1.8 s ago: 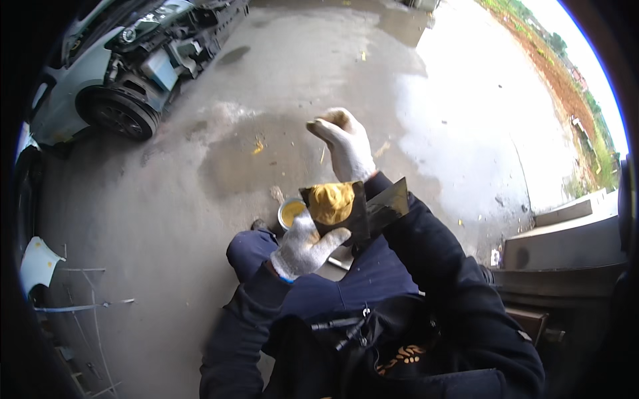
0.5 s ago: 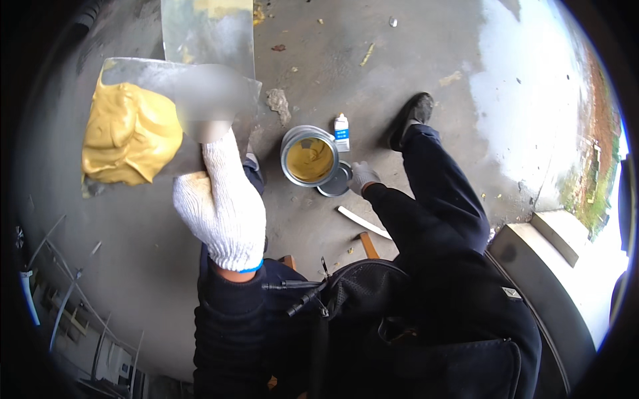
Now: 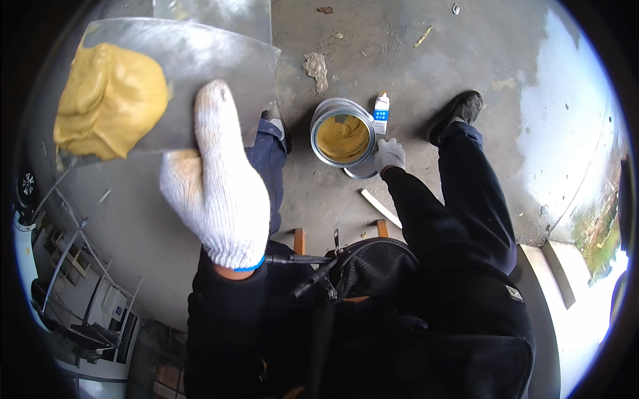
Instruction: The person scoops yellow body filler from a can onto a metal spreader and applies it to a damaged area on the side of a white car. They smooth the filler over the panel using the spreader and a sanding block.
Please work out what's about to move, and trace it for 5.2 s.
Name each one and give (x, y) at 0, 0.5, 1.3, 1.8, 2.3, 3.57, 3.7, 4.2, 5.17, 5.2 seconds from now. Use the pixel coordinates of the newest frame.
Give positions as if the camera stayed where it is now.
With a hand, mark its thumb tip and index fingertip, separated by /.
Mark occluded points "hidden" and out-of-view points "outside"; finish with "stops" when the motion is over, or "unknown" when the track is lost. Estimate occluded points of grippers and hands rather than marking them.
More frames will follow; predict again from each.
metal spreader with yellow filler: (165, 90) (173, 57) (118, 86) (124, 98) (231, 51) (383, 275) (382, 282) (384, 283) stops
thin metal spreader: (215, 14) (258, 22) (138, 17) (141, 17) (327, 1) (423, 278) (420, 285) stops
round gray can lid: (363, 165) (380, 170) (335, 138) (337, 143) stops
white and blue hardener tube: (380, 115) (380, 115) (380, 115) (375, 109) (435, 91) (410, 303) (412, 295) (414, 297) (410, 300) (410, 300)
left hand: (202, 78)/(235, 99) (225, 51)/(245, 50) (146, 73)/(196, 98) (148, 98)/(178, 113) (273, 78)/(280, 130) (381, 297)/(373, 276) (386, 305)/(375, 283) (385, 304)/(373, 285) (382, 303)/(364, 293) (382, 304)/(364, 293)
right hand: (378, 151)/(382, 146) (400, 172)/(404, 165) (348, 164)/(350, 154) (367, 112)/(392, 109) (431, 94)/(427, 89) (405, 316)/(409, 309) (411, 308)/(413, 303) (411, 310)/(417, 303) (400, 311)/(414, 301) (400, 311)/(413, 301)

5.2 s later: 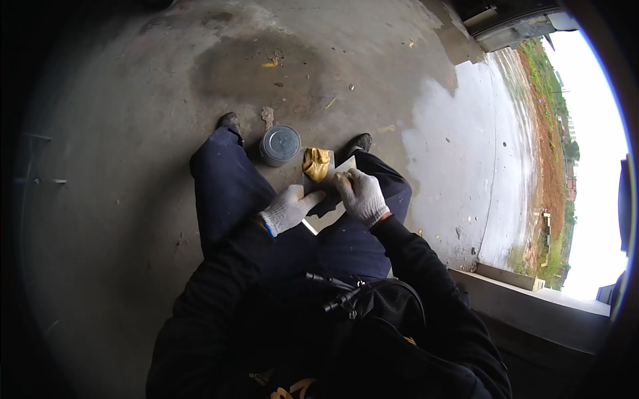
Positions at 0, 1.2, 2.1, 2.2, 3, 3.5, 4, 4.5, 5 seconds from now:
metal spreader with yellow filler: (318, 178) (312, 176) (197, 139) (204, 134) (336, 148) (355, 150) (366, 140) (353, 79) (413, 83)
thin metal spreader: (345, 168) (338, 162) (217, 109) (228, 105) (418, 150) (431, 161) (442, 121) (412, 139) (440, 127)
white and blue hardener tube: (341, 180) (335, 178) (288, 151) (287, 145) hidden hidden (287, 150) stops
left hand: (322, 193)/(306, 206) (317, 187)/(308, 199) (214, 145)/(222, 152) (220, 143)/(228, 150) (303, 161)/(314, 151) (318, 181)/(330, 142) (349, 144)/(346, 130) (322, 66)/(323, 77) (394, 95)/(378, 77)
right hand: (336, 177)/(345, 185) (333, 180)/(348, 185) (295, 156)/(301, 155) (295, 143)/(300, 144) (438, 150)/(425, 130) (453, 154)/(438, 129) (451, 139)/(452, 126) (407, 163)/(427, 138) (436, 146)/(452, 125)

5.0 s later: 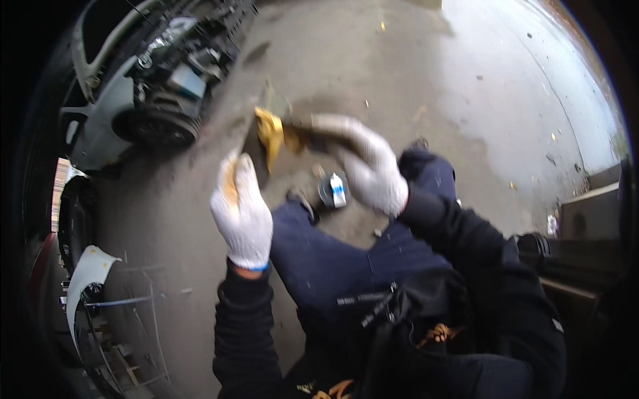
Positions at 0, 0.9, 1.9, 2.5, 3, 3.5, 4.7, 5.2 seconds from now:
metal spreader with yellow filler: (266, 135) (293, 173) (242, 208) (250, 196) (308, 158) (312, 161) (317, 158) (317, 159)
thin metal spreader: (308, 137) (294, 125) (265, 190) (272, 177) (329, 142) hidden (330, 143) (330, 144)
white and blue hardener tube: (337, 191) (337, 191) (337, 191) (322, 166) (325, 146) (317, 167) hidden hidden
left hand: (246, 165)/(247, 155) (268, 194)/(276, 172) (237, 222)/(239, 208) (243, 210)/(248, 197) (300, 176)/(304, 167) (305, 177)/(309, 171) (308, 171)/(313, 165) (308, 172)/(313, 166)
right hand: (327, 146)/(313, 126) (311, 141)/(289, 112) (334, 180)/(344, 180) (324, 172)/(327, 169) (338, 148)/(338, 148) (328, 171)/(331, 169) (325, 160)/(336, 160) (323, 166)/(334, 163)

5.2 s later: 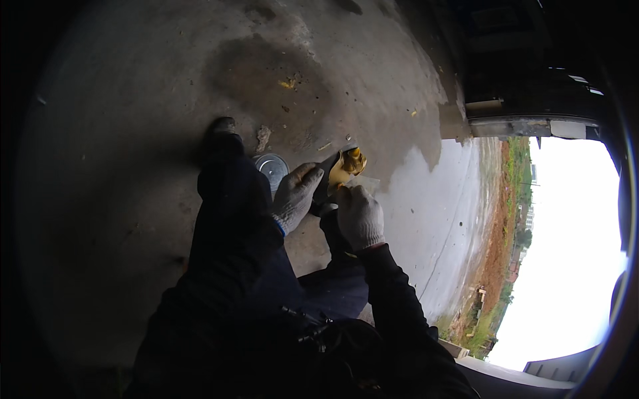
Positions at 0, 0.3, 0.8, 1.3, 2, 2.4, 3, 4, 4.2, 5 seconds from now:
metal spreader with yellow filler: (337, 174) (326, 165) (276, 132) (320, 138) (372, 164) (401, 160) (414, 177) (416, 175) (407, 173) (394, 202)
thin metal spreader: (365, 185) (345, 179) (307, 143) (359, 162) (407, 199) (401, 211) (384, 212) (403, 205) (432, 215) (479, 217)
white and blue hardener tube: hidden (353, 187) hidden hidden (320, 200) stops
left hand: (318, 171)/(323, 171) (306, 165)/(309, 164) (247, 143)/(246, 136) (298, 140)/(315, 132) (348, 172)/(352, 159) (383, 169)/(377, 149) (402, 180)/(398, 164) (398, 187)/(403, 160) (381, 188)/(393, 159) (390, 209)/(388, 166)
right hand: (341, 190)/(348, 197) (352, 194)/(353, 195) (282, 189)/(283, 189) (345, 187)/(352, 160) (386, 218)/(418, 200) (392, 227)/(411, 211) (378, 229)/(394, 212) (385, 231)/(415, 220) (420, 231)/(444, 216) (484, 237)/(489, 203)

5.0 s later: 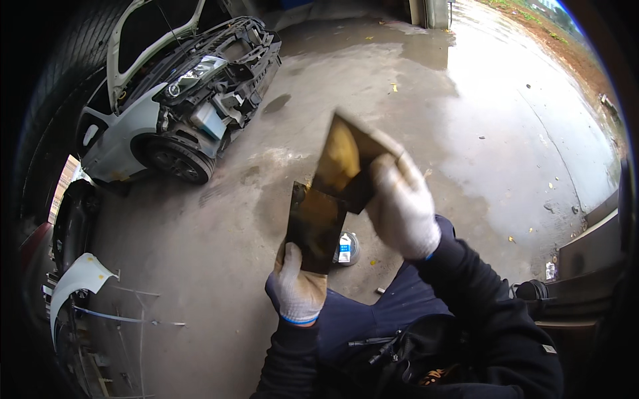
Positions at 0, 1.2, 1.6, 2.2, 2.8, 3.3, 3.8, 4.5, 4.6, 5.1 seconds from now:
metal spreader with yellow filler: (315, 227) (298, 200) (298, 229) (290, 213) (293, 209) (293, 234) (301, 223) (297, 232) (305, 232) (285, 218)
thin metal spreader: (351, 163) (314, 241) (318, 188) (313, 203) (301, 232) (309, 213) (313, 226) (348, 161) (341, 161) (304, 207)
left hand: (289, 244)/(295, 216) (277, 226)/(280, 207) (281, 243)/(288, 215) (272, 239)/(272, 209) (273, 233)/(275, 214) (270, 245)/(278, 218) (279, 237)/(284, 220) (266, 244)/(272, 221) (274, 244)/(281, 221) (264, 244)/(267, 223)
right hand: (375, 164)/(359, 134) (331, 249)/(318, 234) (334, 199)/(317, 173) (337, 228)/(316, 202) (324, 243)/(309, 228) (330, 224)/(312, 198) (332, 247)/(317, 229) (357, 187)/(338, 162) (354, 185)/(334, 156) (336, 230)/(315, 205)

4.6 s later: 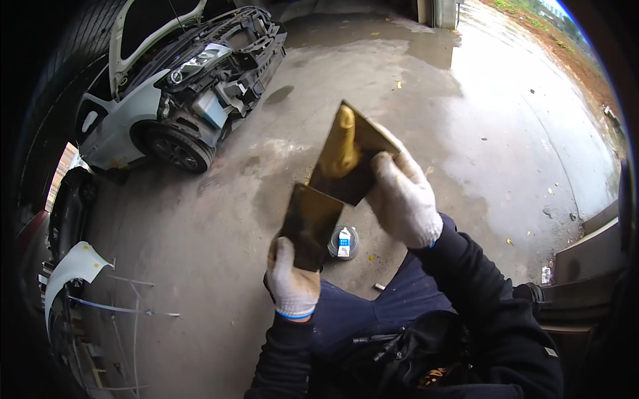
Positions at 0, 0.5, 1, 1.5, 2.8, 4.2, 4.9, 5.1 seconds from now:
metal spreader with yellow filler: (310, 225) (291, 210) (291, 202) (298, 217) (289, 215) (301, 198) (291, 195) (274, 218)
thin metal spreader: (351, 154) (312, 200) (299, 229) (331, 207) (343, 201) (340, 172) (304, 238) (346, 165)
left hand: (278, 236)/(285, 214) (268, 236)/(272, 215) (267, 231)/(270, 215) (267, 230)/(282, 199) (259, 227)/(275, 197) (272, 220)/(280, 201) (261, 225)/(266, 204) (247, 240)/(257, 211)
right hand: (364, 179)/(344, 149) (343, 224)/(324, 198) (327, 239)/(311, 222) (348, 220)/(332, 199) (359, 201)/(344, 180) (353, 189)/(338, 162) (329, 243)/(314, 228) (367, 173)/(351, 144)

